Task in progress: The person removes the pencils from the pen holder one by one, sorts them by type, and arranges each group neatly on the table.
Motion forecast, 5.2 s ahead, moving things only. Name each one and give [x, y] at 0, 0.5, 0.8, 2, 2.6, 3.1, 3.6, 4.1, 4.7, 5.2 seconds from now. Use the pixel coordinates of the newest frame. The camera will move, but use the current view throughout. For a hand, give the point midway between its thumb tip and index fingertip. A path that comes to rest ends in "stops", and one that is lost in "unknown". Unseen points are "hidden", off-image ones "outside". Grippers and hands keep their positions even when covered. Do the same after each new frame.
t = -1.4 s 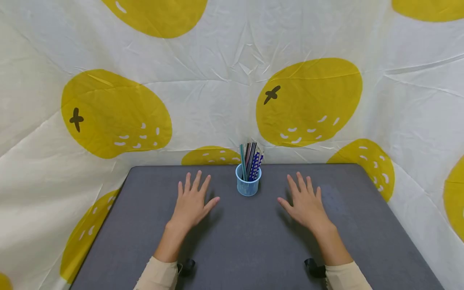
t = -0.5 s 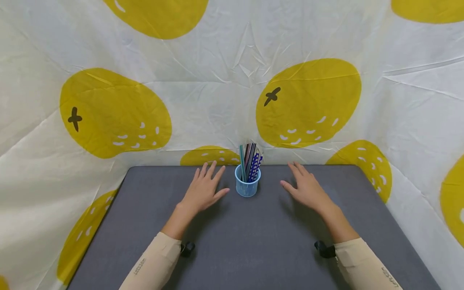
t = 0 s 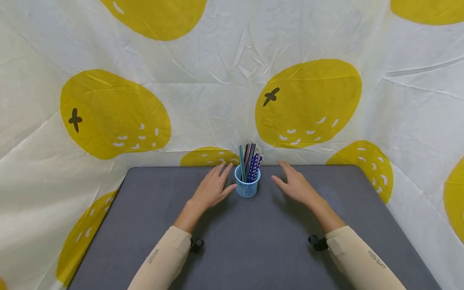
blue patterned pencil: [256, 170] [256, 170] [256, 170] [255, 170] [262, 157] [275, 142] [285, 155] [286, 174] [281, 191] [277, 196]
left hand: [239, 175] [247, 174] stops
right hand: [280, 169] [276, 168] [272, 168] [264, 162] [272, 143] [285, 128] [294, 142] [293, 159] [285, 175] [279, 182]

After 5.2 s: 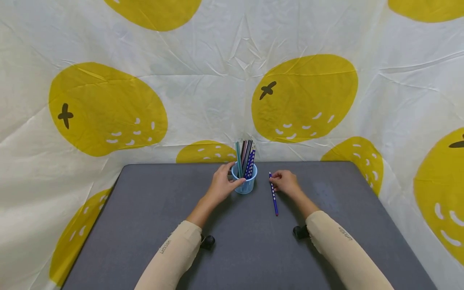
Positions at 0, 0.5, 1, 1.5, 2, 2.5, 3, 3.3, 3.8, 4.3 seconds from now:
blue patterned pencil: hidden hidden hidden hidden hidden [250, 165] [250, 164] [252, 162] [259, 148] [273, 138]
right hand: [276, 180] [275, 181] [274, 181] [275, 180] [268, 165] [259, 156] [259, 154] [260, 151] [267, 133] [281, 123]

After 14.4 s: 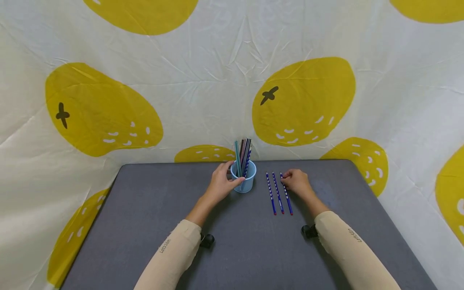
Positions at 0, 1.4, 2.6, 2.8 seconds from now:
right hand: [288, 180] [265, 158] [256, 152] [258, 149]

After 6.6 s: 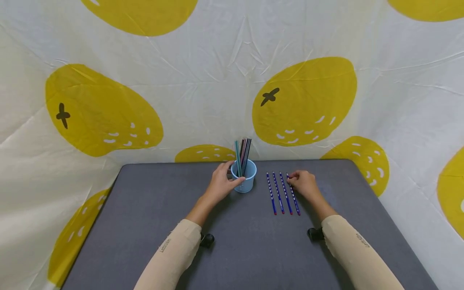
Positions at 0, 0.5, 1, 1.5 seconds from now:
right hand: [295, 180] [295, 179] [297, 167] [285, 160]

